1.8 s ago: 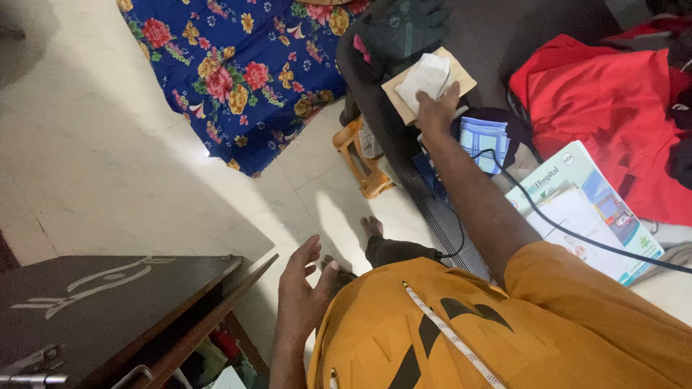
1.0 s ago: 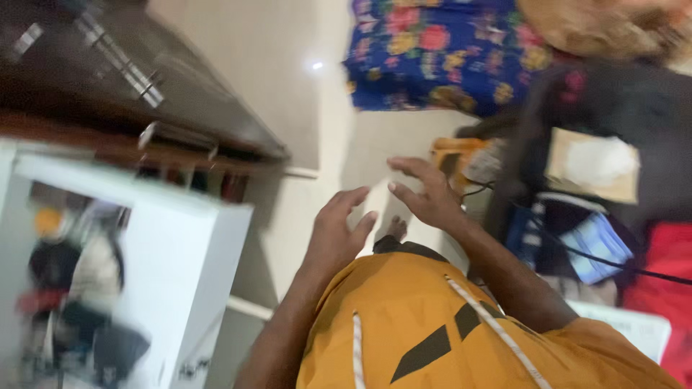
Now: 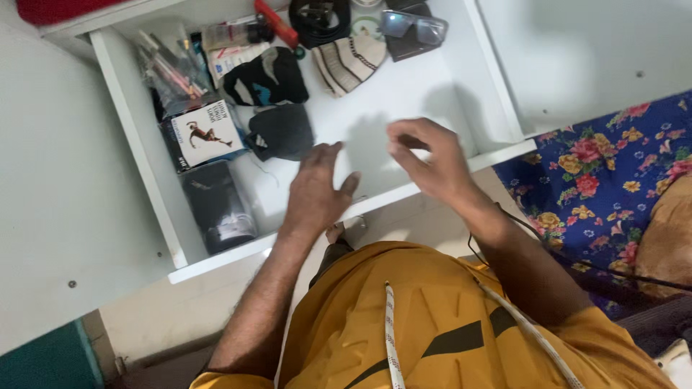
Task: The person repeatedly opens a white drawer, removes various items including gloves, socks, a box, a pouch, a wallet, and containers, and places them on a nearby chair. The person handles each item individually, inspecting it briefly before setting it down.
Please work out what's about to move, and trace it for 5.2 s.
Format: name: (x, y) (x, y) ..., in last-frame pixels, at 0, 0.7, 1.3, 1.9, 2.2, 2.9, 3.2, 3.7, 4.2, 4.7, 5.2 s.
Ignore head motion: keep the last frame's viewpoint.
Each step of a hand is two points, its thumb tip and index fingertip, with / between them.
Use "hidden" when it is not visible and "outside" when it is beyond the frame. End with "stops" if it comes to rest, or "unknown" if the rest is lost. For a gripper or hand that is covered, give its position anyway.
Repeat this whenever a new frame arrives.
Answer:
dark grey folded socks: (281, 132) (281, 134) (307, 117) (555, 180) (661, 266) outside outside outside outside outside outside
left hand: (359, 176)/(339, 143) (299, 188)/(272, 160) (318, 155)/(268, 134) (532, 194)/(535, 172) (639, 267)/(635, 252) outside outside outside outside outside outside
right hand: (391, 147)/(389, 128) (294, 129)/(306, 114) (325, 119)/(332, 106) (560, 197)/(571, 173) (654, 275)/(657, 260) outside (690, 338)/outside outside outside outside outside

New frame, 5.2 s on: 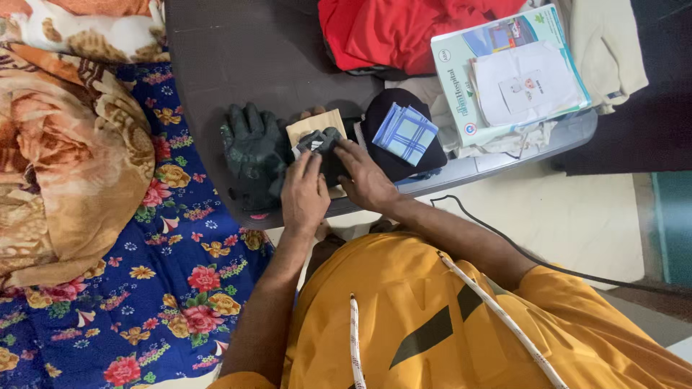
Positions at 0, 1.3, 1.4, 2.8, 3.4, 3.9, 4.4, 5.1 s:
dark grey folded socks: (323, 151) (349, 159) (349, 159) hidden hidden hidden hidden hidden
left hand: (321, 175)/(316, 153) (440, 200)/(444, 180) (456, 203)/(462, 183) (672, 259)/(686, 258) outside outside outside outside
right hand: (343, 181)/(340, 146) (458, 201)/(464, 177) (473, 204)/(480, 181) outside outside outside outside outside

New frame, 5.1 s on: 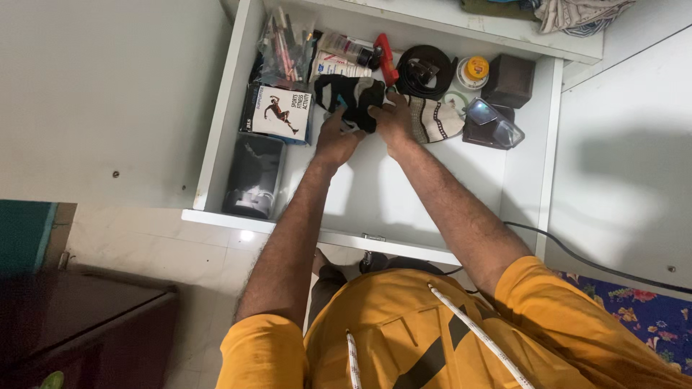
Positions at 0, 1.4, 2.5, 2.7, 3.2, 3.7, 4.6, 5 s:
black socks with grey and blue pattern: (350, 99) (362, 122) (344, 225) (328, 262) outside outside outside outside
left hand: (364, 134)/(345, 105) (337, 144)/(306, 129) (341, 242)/(329, 226) (325, 283)/(311, 265) outside outside outside outside
right hand: (372, 109)/(387, 93) (371, 126)/(374, 109) (361, 225)/(351, 201) (348, 264)/(332, 238) outside outside outside outside

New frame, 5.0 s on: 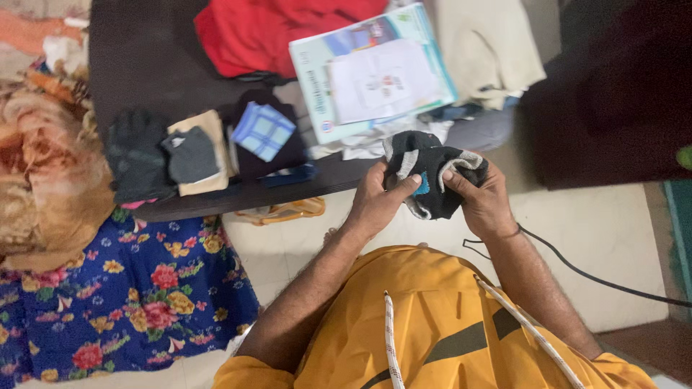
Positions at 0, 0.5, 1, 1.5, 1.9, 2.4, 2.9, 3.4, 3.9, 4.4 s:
black socks with grey and blue pattern: (431, 174) (283, 159) (231, 160) (150, 146) (153, 143) (143, 134) (159, 138) (143, 135) (165, 154) hidden
left hand: (417, 178)/(416, 164) (281, 163)/(278, 148) (228, 160)/(227, 153) (161, 141)/(159, 127) (165, 144)/(162, 127) (171, 165)/(167, 139) (180, 170)/(180, 143) (169, 165)/(167, 140) (268, 205)/(276, 181) (407, 260)/(425, 240)
right hand: (448, 175)/(450, 159) (318, 161)/(318, 143) (272, 161)/(269, 146) (190, 168)/(193, 152) (183, 168)/(204, 142) (179, 171)/(177, 142) (195, 175)/(191, 144) (188, 184)/(190, 147) (292, 208)/(312, 181) (431, 255)/(463, 238)

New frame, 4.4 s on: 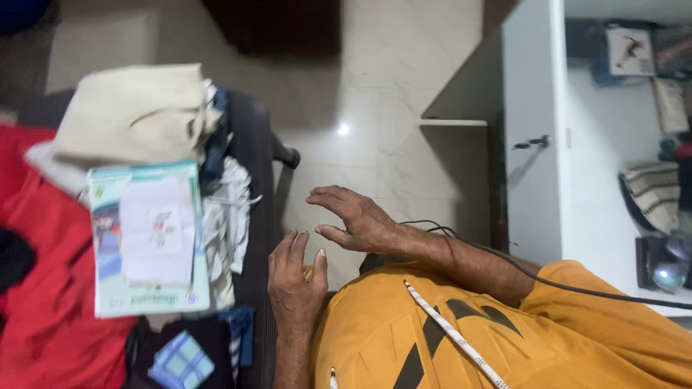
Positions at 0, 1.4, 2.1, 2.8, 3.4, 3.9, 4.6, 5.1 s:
white and blue ankle supporter box: (627, 53) (627, 53) (627, 53) (634, 55) (636, 74) (632, 84) (661, 76) (681, 57)
left hand: (321, 256)/(305, 235) (523, 81)/(537, 58) (607, 55)/(637, 28) (584, 63)/(618, 32) (592, 80)/(624, 51) (614, 86)/(623, 48) (664, 56)/(654, 49) (679, 31)/(668, 16)
right hand: (320, 233)/(309, 200) (635, 26)/outside (601, 76)/(656, 75) (603, 81)/(673, 63) (605, 98)/(669, 90) (603, 105)/(666, 102) (624, 98)/(686, 96) (642, 92)/outside

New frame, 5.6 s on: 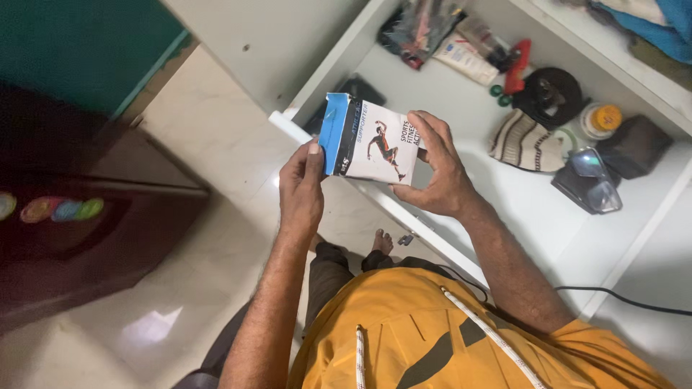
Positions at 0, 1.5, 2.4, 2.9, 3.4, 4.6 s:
white and blue ankle supporter box: (373, 142) (94, 374) outside outside outside outside
left hand: (316, 144)/(329, 137) outside outside outside outside outside
right hand: (397, 186)/(411, 113) (94, 345)/(80, 312) outside outside outside outside

